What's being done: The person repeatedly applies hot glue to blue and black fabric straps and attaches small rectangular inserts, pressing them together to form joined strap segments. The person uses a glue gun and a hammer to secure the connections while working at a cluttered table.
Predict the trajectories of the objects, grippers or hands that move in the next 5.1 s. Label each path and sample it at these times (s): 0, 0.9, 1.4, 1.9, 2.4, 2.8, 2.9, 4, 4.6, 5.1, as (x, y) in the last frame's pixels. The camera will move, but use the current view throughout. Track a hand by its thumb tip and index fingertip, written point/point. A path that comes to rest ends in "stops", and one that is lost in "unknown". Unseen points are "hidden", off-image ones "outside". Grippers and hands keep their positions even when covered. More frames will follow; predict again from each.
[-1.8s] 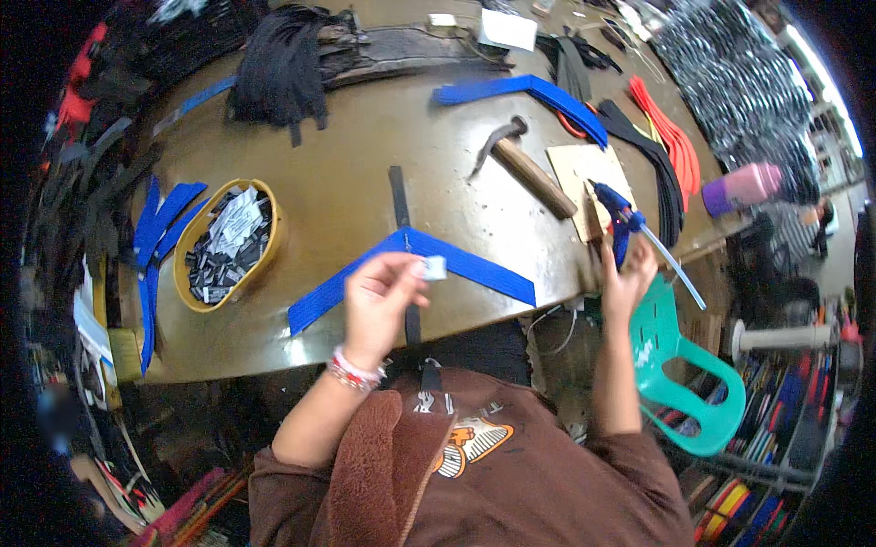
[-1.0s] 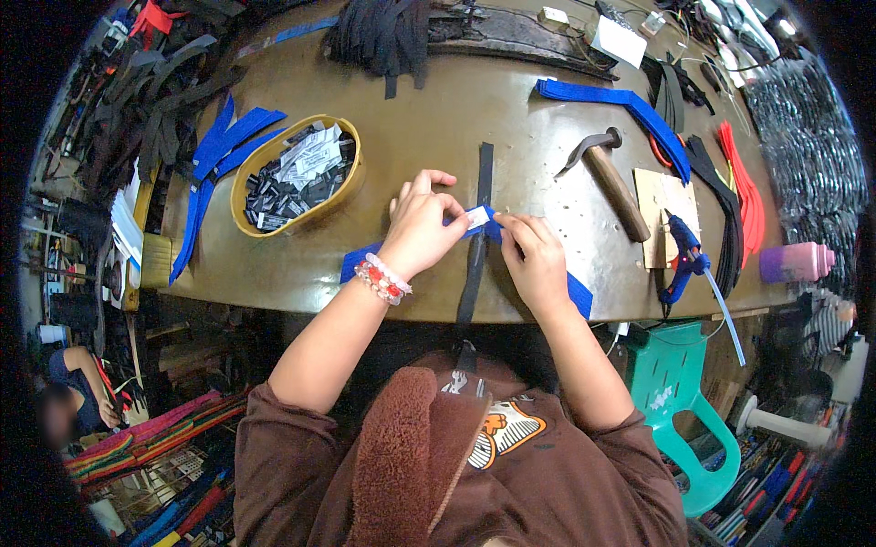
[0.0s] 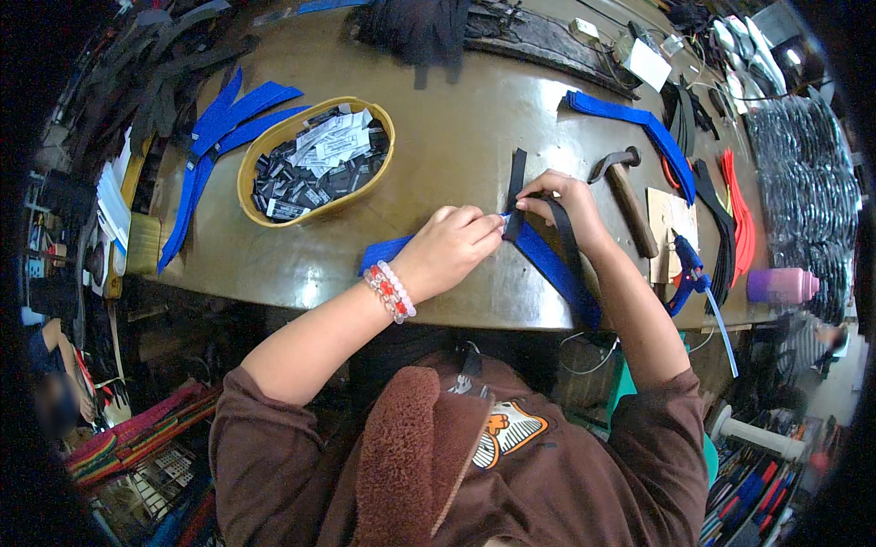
wooden-handled hammer: (627, 200) (562, 287) (599, 212) (623, 198) (616, 197) (611, 188) (609, 185) (627, 200) stops
blue V-shaped strap: (517, 230) (505, 262) (497, 281) (185, 137) (195, 158) stops
black fabric strip: (520, 209) (530, 209) (527, 226) hidden hidden hidden hidden hidden hidden hidden
small white label: (504, 219) (498, 260) (492, 283) hidden hidden hidden hidden hidden hidden hidden
black fabric strip: hidden hidden hidden hidden hidden hidden hidden (513, 164) (505, 204) (508, 206)
left hand: (481, 250)/(498, 234) (466, 262)/(469, 244) (513, 339)/(537, 312) (172, 157)/(184, 147) (422, 28)/(410, 15) (417, 46)/(401, 38) (412, 49)/(399, 35) (520, 214)/(531, 223) (507, 172)/(510, 136) (498, 237)/(500, 183)
right hand: (521, 202)/(524, 195) (558, 305)/(558, 276) (594, 228)/(609, 194) (625, 216)/(638, 193) (617, 218)/(632, 196) (614, 213)/(628, 190) (613, 212)/(627, 190) (530, 260)/(530, 240) (490, 328)/(494, 309) (674, 290)/(697, 305)

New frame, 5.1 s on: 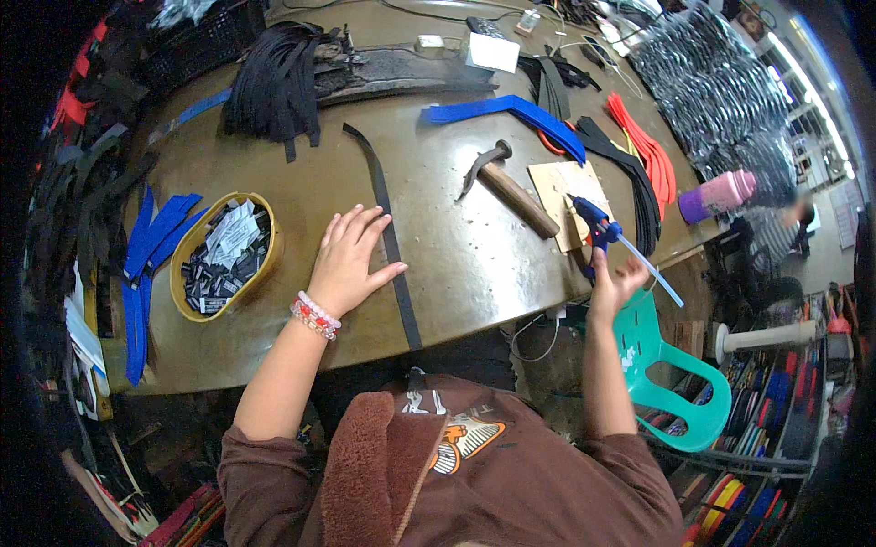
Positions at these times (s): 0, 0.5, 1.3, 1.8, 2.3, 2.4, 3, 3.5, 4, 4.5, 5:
blue hot glue gun: (598, 226) (502, 187) (431, 214) (473, 223) (452, 235) (450, 233) (607, 226) stops
blue V-shaped strap: hidden hidden hidden hidden hidden hidden hidden (517, 107) (460, 236) (391, 244) (390, 242)
left hand: (399, 268)/(384, 219) (502, 245)/(478, 183) (482, 318)/(514, 276) (443, 279)/(431, 155) (416, 283)/(385, 197) (415, 282)/(385, 197) (395, 272)/(359, 191) (368, 236)/(334, 184) (377, 225)/(360, 193) (373, 252)/(363, 249) (371, 263)/(388, 243)
right hand: (594, 249)/(626, 253) (519, 200)/(533, 193) (457, 242)/(463, 219) (468, 246)/(478, 230) (449, 264)/(464, 234) (447, 261)/(462, 233) (589, 235)/(605, 233) (519, 113)/(534, 108) (455, 243)/(459, 235) (413, 242)/(408, 231) (588, 236)/(607, 227)

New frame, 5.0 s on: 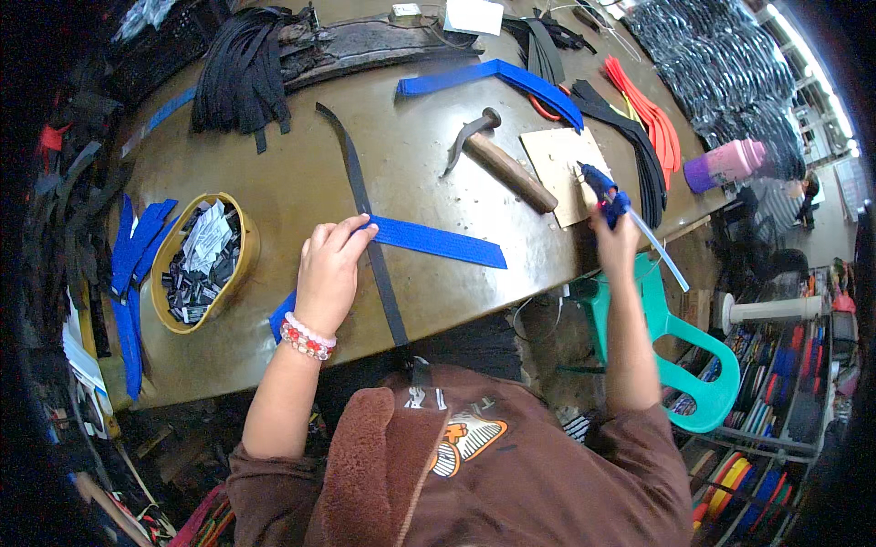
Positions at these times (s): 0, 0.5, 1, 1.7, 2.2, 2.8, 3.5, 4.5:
blue hot glue gun: (606, 196) (414, 226) (405, 201) (596, 194) stops
small white label: hidden hidden hidden hidden hidden (163, 261) (163, 231) (369, 235)
left hand: (354, 251)/(370, 227) (358, 239)/(348, 209) (359, 244)/(351, 210) (219, 226)/(218, 216) (186, 272)/(180, 271) (159, 257)/(163, 259) (161, 233)/(162, 231) (399, 325)/(398, 304)
right hand: (590, 207)/(609, 197) (430, 247)/(442, 219) (417, 224)/(436, 196) (547, 256)/(563, 239) (520, 250)/(520, 243) (513, 250)/(515, 244) (492, 229)/(492, 226) (415, 279)/(398, 262)

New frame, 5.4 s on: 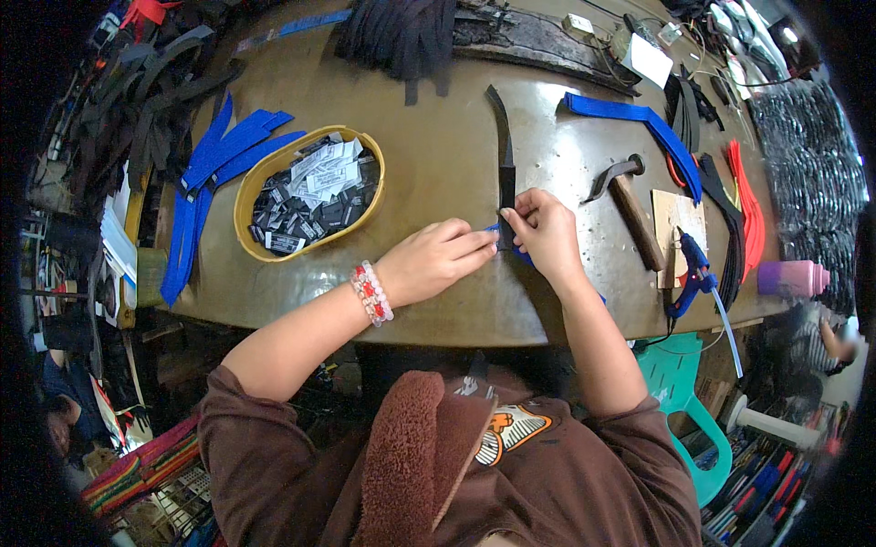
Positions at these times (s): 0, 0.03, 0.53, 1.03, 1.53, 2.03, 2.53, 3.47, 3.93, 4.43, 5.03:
wooden-handled hammer: (634, 213) (634, 213) (626, 191) (576, 289) (573, 285) (624, 192) (632, 204) stops
black fabric strip: (506, 194) (506, 192) (503, 203) (590, 211) (590, 211) (530, 186) (483, 140) (487, 225) (476, 246) (490, 223) (507, 218)
blue V-shaped strap: (504, 238) (504, 238) (495, 260) (539, 265) (539, 265) (497, 192) (485, 220) (498, 231) (500, 232) (492, 223) (496, 226)
small white label: (488, 245) (487, 245) (482, 254) (537, 265) hidden hidden hidden hidden hidden hidden hidden
left hand: (466, 267)/(496, 245) (468, 267)/(497, 245) (482, 307)/(495, 260) (538, 352)/(564, 291) (537, 348)/(559, 291) (459, 190)/(478, 192) (486, 208)/(477, 202) (487, 211)/(487, 204) (489, 224)/(480, 226) (483, 303)/(476, 291) (284, 232)/(273, 221)
right hand: (507, 215)/(518, 215) (508, 217)/(519, 217) (622, 197)/(632, 170) (592, 318)/(598, 270) (584, 317)/(590, 276) (619, 210)/(628, 186) (481, 146)/(504, 140) (520, 229)/(516, 221) (518, 235)/(506, 211) (520, 243)/(499, 215) (515, 239)/(505, 221)

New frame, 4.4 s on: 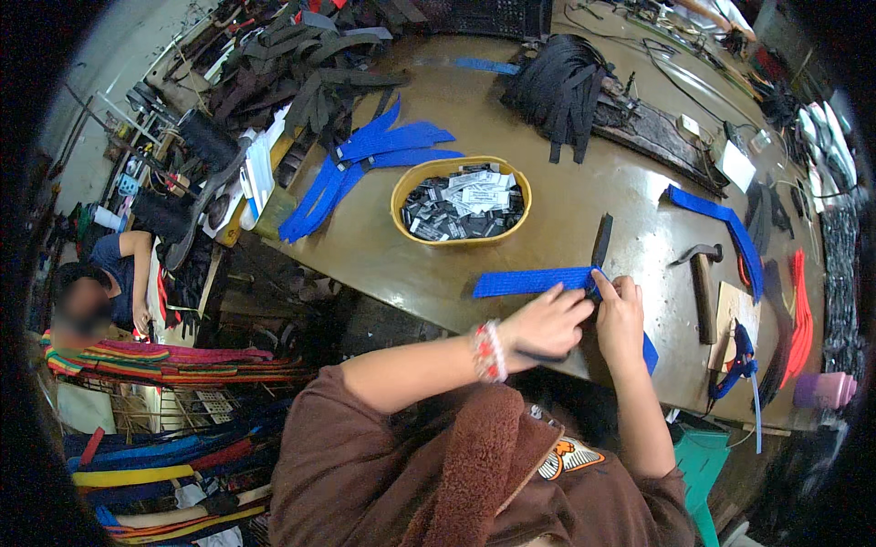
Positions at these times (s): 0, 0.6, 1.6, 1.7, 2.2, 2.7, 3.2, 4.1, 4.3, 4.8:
blue hot glue gun: (743, 360) (743, 360) (743, 360) (743, 360) (743, 360) (743, 360) (738, 359) (643, 288) (635, 283) (741, 359)
black fabric strip: (597, 268) (587, 307) stops
small white label: hidden hidden (627, 330) (625, 333) (620, 340) (618, 341) (586, 258) (581, 261) (578, 261) (588, 291)
left hand: (567, 338)/(564, 327) (422, 227)/(417, 214) (611, 331)/(616, 317) (605, 322)/(606, 296) (605, 344)/(609, 313) (605, 346)/(606, 315) (567, 254)/(569, 253) (565, 262)/(570, 257) (559, 261)/(564, 255) (569, 284)/(573, 281)
right hand: (607, 300)/(597, 273) (605, 295)/(602, 277) (620, 340)/(621, 324) (625, 340)/(629, 324) (622, 346)/(626, 330) (616, 344)/(617, 330) (714, 368)/(734, 370) (626, 302)/(643, 289) (621, 302)/(646, 290) (717, 382)/(735, 395)

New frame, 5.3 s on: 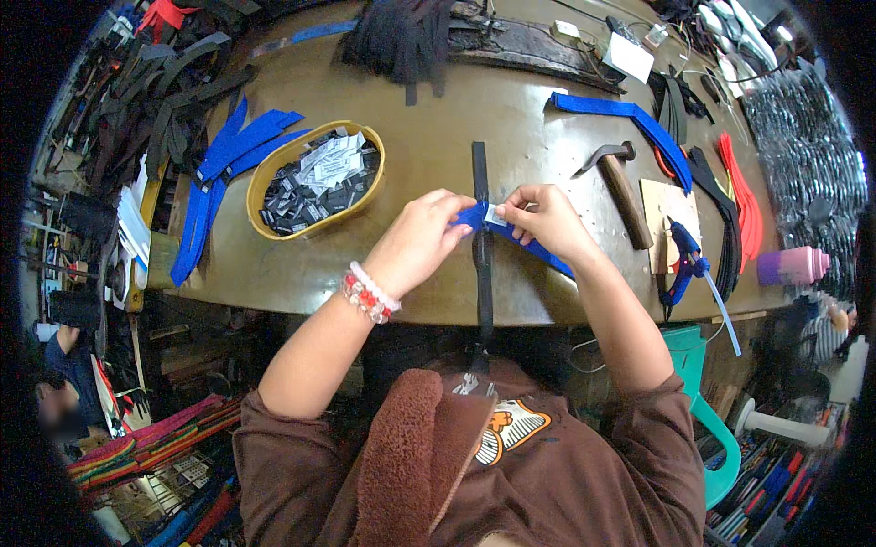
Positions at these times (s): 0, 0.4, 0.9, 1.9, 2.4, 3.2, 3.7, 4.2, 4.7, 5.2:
wooden-handled hammer: (621, 194) (621, 194) (621, 194) (627, 189) (562, 257) (620, 186) (613, 182) (612, 190) stops
black fabric strip: (483, 246) (483, 246) (481, 227) (533, 186) (533, 186) hidden hidden hidden hidden hidden
blue V-shaped strap: (483, 216) (482, 214) (487, 218) (523, 250) (523, 250) (199, 192) (206, 183) stops
small white label: (495, 215) (493, 216) (489, 218) (536, 251) (536, 251) hidden hidden hidden hidden hidden
black fabric strip: hidden hidden hidden hidden hidden hidden hidden (500, 213) (494, 193) (494, 205)
left hand: (466, 229)/(470, 209) (454, 237)/(477, 217) (473, 208)/(477, 201) (537, 327)/(546, 271) (539, 325)/(545, 273) (187, 189)/(197, 181) (418, 71)/(397, 73) (520, 230)/(528, 242) (493, 222)/(502, 184) (499, 251)/(495, 191)
right hand: (497, 211)/(504, 216) (497, 216)/(502, 215) (506, 251)/(499, 232) (617, 218)/(622, 178) (565, 272)/(569, 226) (620, 205)/(632, 177) (612, 209)/(626, 177) (516, 344)/(523, 343) (483, 329)/(491, 313) (668, 288)/(684, 297)

